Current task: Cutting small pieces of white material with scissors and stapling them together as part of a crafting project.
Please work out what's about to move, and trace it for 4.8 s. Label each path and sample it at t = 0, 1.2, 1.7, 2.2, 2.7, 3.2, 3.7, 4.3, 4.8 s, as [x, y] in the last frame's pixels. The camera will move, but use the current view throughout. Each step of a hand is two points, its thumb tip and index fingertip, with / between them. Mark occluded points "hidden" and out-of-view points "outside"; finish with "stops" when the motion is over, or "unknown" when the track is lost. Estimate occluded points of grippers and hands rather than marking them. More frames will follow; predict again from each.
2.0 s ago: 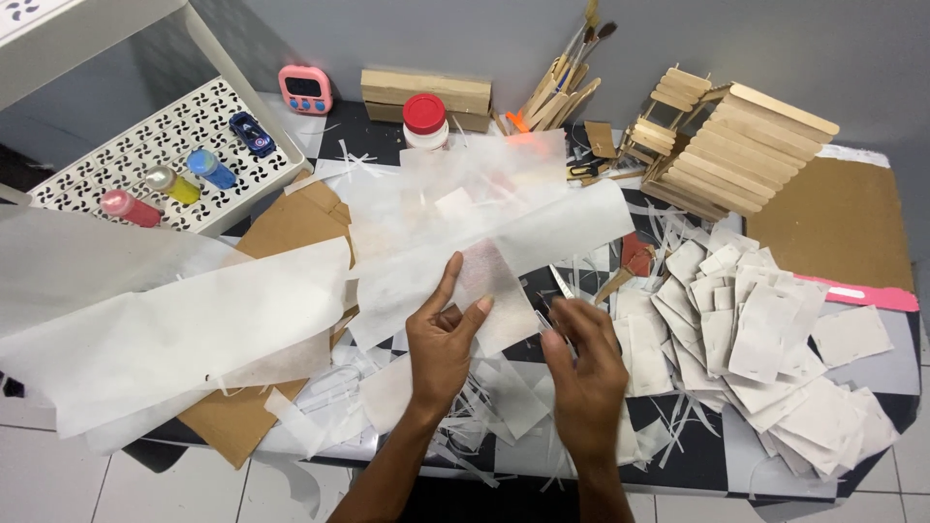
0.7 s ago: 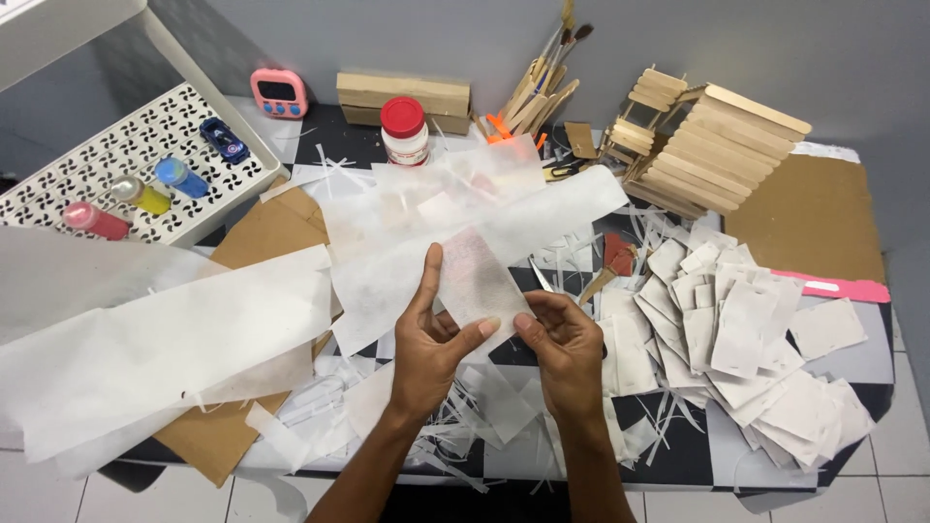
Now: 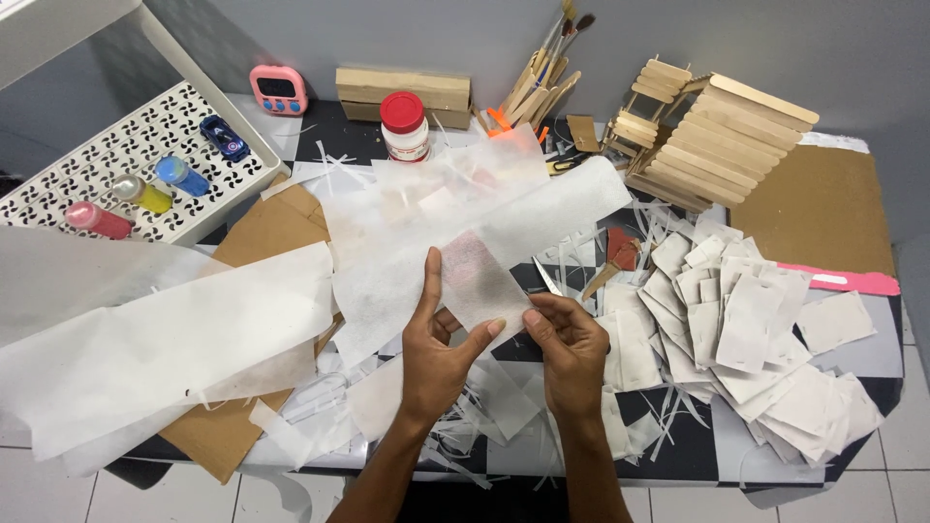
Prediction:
small white fabric pouch with pinkish insert: [482, 288] [469, 295] [480, 288] [485, 287] [485, 283] [466, 277] [480, 269] [490, 271] [490, 269]
left hand: [500, 326]/[427, 247] [461, 293]/[447, 269] [485, 313]/[461, 266] [492, 322]/[461, 260] [495, 335]/[459, 260] [483, 319]/[436, 243] [498, 312]/[454, 237] [504, 318]/[465, 239] [505, 317]/[471, 240]
right hand: [527, 311]/[529, 293] [511, 320]/[514, 306] [521, 320]/[524, 302] [512, 328]/[523, 300] [532, 318]/[537, 295] [559, 334]/[573, 308] [519, 337]/[517, 319] [529, 336]/[511, 328] [527, 335]/[513, 330]

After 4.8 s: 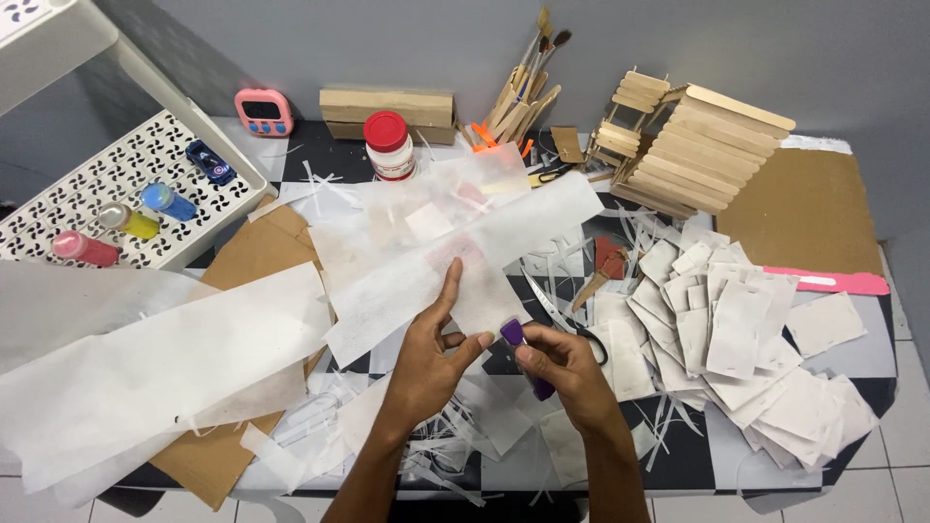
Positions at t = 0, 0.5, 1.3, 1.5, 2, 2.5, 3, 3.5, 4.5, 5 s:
large white fabric sheet: [440, 243] [443, 243] [448, 244] [452, 246] [454, 244] [456, 247] [450, 245] [442, 243] [430, 248] [427, 289]
small white fabric pouch with pinkish insert: [477, 286] [479, 291] [474, 296] [479, 301] [473, 304] [478, 306] [473, 307] [458, 297] [451, 298] [433, 307]
small purple stapler: [526, 357] [528, 355] [540, 328] [536, 321] [521, 321] [515, 325] [507, 325] [526, 312] [535, 314] [535, 314]
left hand: [492, 333]/[457, 258] [495, 335]/[465, 260] [466, 345]/[455, 266] [471, 350]/[468, 263] [493, 333]/[462, 261] [499, 341]/[473, 265] [491, 346]/[476, 270] [476, 324]/[439, 253] [463, 322]/[418, 275] [405, 347]/[411, 329]
right hand: [516, 351]/[502, 345] [517, 350]/[513, 356] [556, 340]/[532, 330] [547, 322]/[525, 325] [524, 318]/[505, 325] [517, 326]/[509, 333] [513, 328]/[502, 327] [528, 320]/[528, 296] [529, 383]/[527, 322] [456, 327]/[442, 300]

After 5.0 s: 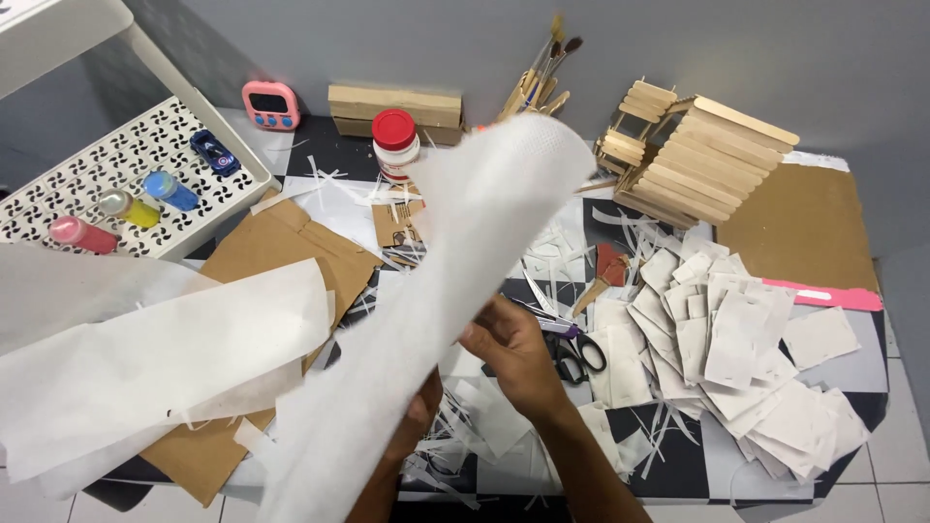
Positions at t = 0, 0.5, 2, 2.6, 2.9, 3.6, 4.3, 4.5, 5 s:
large white fabric sheet: [429, 291] [384, 287] [441, 277] [449, 289] [449, 293] stops
small white fabric pouch with pinkish insert: [435, 309] [417, 317] [507, 263] [496, 262] [494, 263] [497, 264] [504, 273] [504, 275] [508, 282]
small purple stapler: [552, 325] [552, 325] [552, 325] [552, 325] [538, 310] [531, 322] [535, 315] stops
left hand: [404, 348]/[411, 330] [429, 333]/[421, 330] [469, 274]/[450, 276] [444, 278]/[445, 291] [445, 278]/[448, 291] [448, 278]/[450, 292] [458, 287]/[460, 298] stops
right hand: [459, 329]/[445, 302] [433, 266]/[409, 258] [545, 256]/[556, 222] [533, 307]/[536, 278] [532, 328]/[534, 305] [526, 324]/[513, 317] [523, 319]/[514, 315] [524, 319]/[517, 317] [525, 321]/[522, 318]

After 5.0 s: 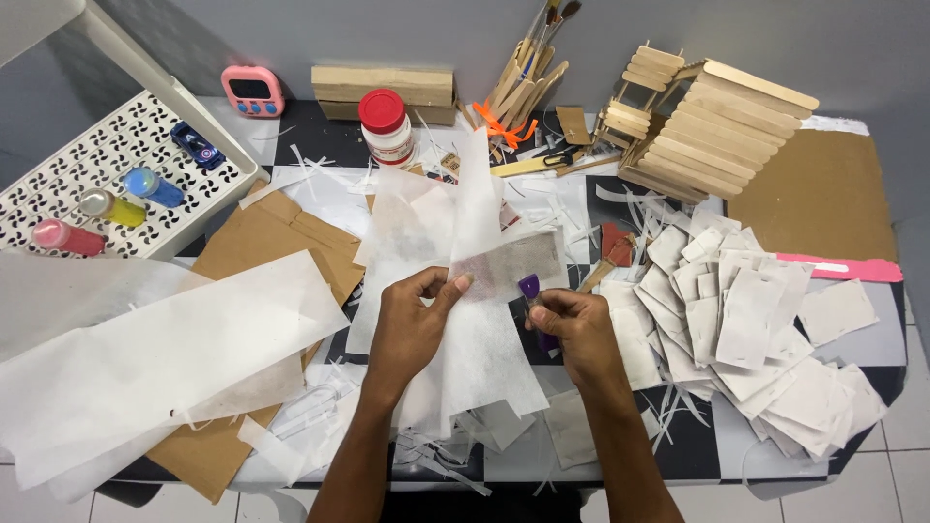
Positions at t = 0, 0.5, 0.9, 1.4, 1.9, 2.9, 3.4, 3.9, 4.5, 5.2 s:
large white fabric sheet: [452, 286] [444, 273] [449, 279] [458, 269] [461, 225] [444, 260] [493, 325] [477, 225] [409, 223] [420, 225]
small white fabric pouch with pinkish insert: [509, 267] [491, 254] [496, 271] [510, 258] [509, 266] [477, 319] [469, 410] [434, 355] [445, 306] [459, 310]
black-handled scissors: [585, 356] [585, 356] [585, 356] [585, 356] [585, 356] [585, 356] [585, 356] [585, 356] [552, 313] [567, 331]
small purple stapler: [538, 309] [542, 301] [523, 329] stops
left hand: [461, 279]/[464, 290] [443, 268]/[447, 274] [443, 271]/[447, 281] [450, 271]/[442, 266] [498, 329]/[445, 257] [461, 319]/[458, 290] [457, 400]/[463, 361] [430, 335]/[430, 292] [449, 310]/[416, 257] [458, 307]/[438, 262]
right hand: [528, 306]/[525, 303] [536, 308]/[542, 289] [540, 292]/[531, 261] [525, 272]/[518, 272] [517, 285]/[516, 270] unknown

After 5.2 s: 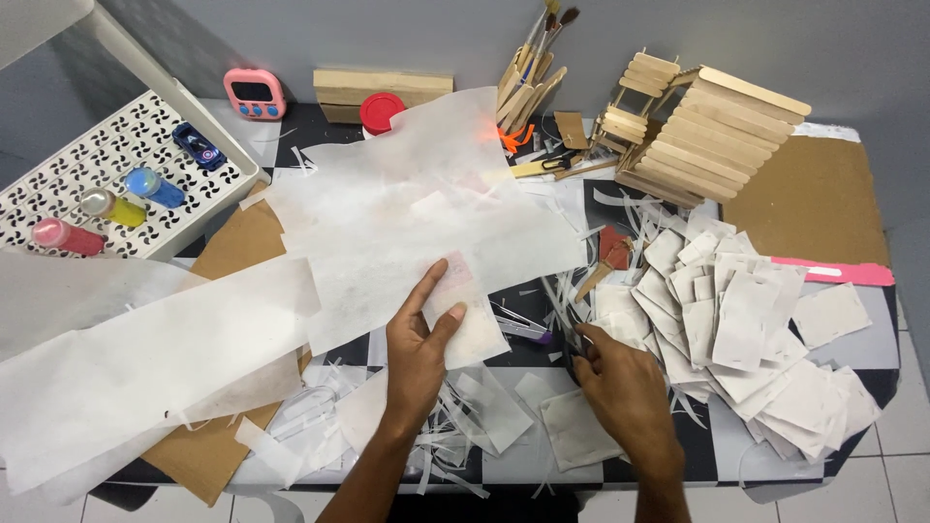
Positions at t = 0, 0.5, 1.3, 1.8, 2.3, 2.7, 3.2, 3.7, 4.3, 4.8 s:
large white fabric sheet: [424, 225] [429, 234] [440, 236] [453, 241] [457, 247] [461, 250] [434, 258] [453, 264] [456, 263] [461, 265]
small white fabric pouch with pinkish insert: [462, 309] [461, 312] [472, 311] [477, 316] [480, 320] [485, 323] [435, 334] [453, 349] [462, 345] [465, 345]
black-handled scissors: [568, 331] [547, 358] [518, 353] [518, 349] [519, 347] [521, 341] [603, 372] [576, 366] [559, 342] [550, 339]
left hand: [461, 307]/[441, 262] [462, 305]/[437, 265] [487, 303]/[464, 264] [493, 308]/[471, 261] [496, 314]/[476, 266] [500, 318]/[485, 271] [454, 306]/[451, 269] [480, 346]/[482, 283] [484, 346]/[486, 275] [486, 348]/[489, 274]
right hand: [577, 363]/[575, 328] [544, 401]/[536, 357] [514, 383]/[507, 346] [514, 385]/[513, 347] [513, 385]/[513, 349] [518, 383]/[516, 350] [612, 438]/[586, 378] [604, 406]/[565, 352] [581, 381]/[559, 342] [572, 375]/[553, 338]

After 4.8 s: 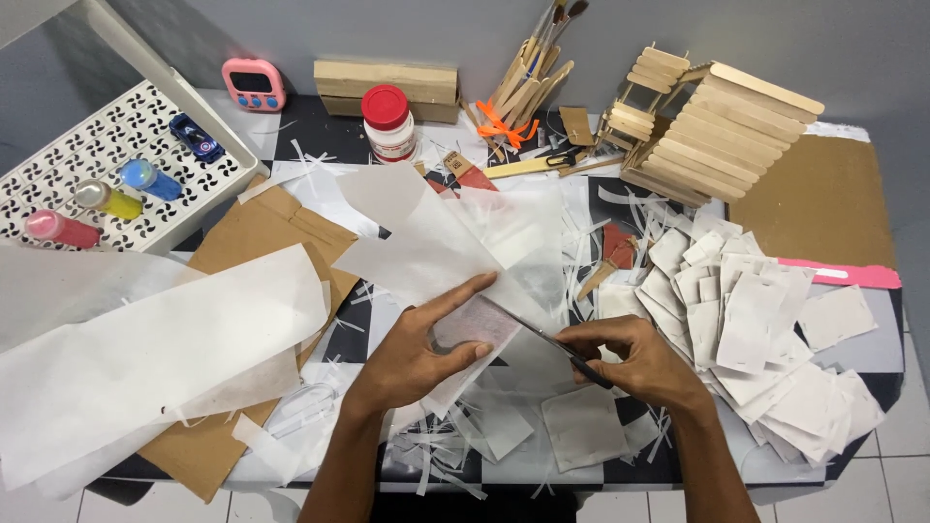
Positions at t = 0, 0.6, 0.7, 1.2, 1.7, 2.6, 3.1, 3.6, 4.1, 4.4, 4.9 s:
large white fabric sheet: [462, 264] [455, 271] [461, 276] [442, 277] [482, 230] [464, 273] [475, 274] stops
small white fabric pouch with pinkish insert: [465, 346] [453, 337] [460, 348] [472, 372] [465, 279] [414, 262] [426, 267] [435, 275] [436, 278] [437, 278] [444, 284]
black-handled scissors: [552, 341] [584, 345] [597, 304] [543, 268] [614, 254] [545, 364] [541, 357] [534, 349] [528, 344] stops
left hand: [487, 350]/[491, 274] [468, 346]/[469, 266] [474, 354]/[485, 274] [466, 387]/[497, 346] [442, 296]/[422, 270] [467, 287]/[393, 205] [480, 297]/[421, 240] [489, 314]/[396, 224] [487, 317]/[394, 225] [477, 296]/[411, 228] [485, 307]/[416, 228]
right hand: [574, 376]/[554, 338] [589, 379]/[571, 332] [600, 378]/[580, 303] [505, 311]/[530, 264] [530, 272]/[580, 253] [555, 426]/[543, 384] [535, 404]/[527, 358] [528, 399]/[521, 350] [523, 396]/[519, 351] [520, 400]/[522, 363] [519, 397]/[522, 359]

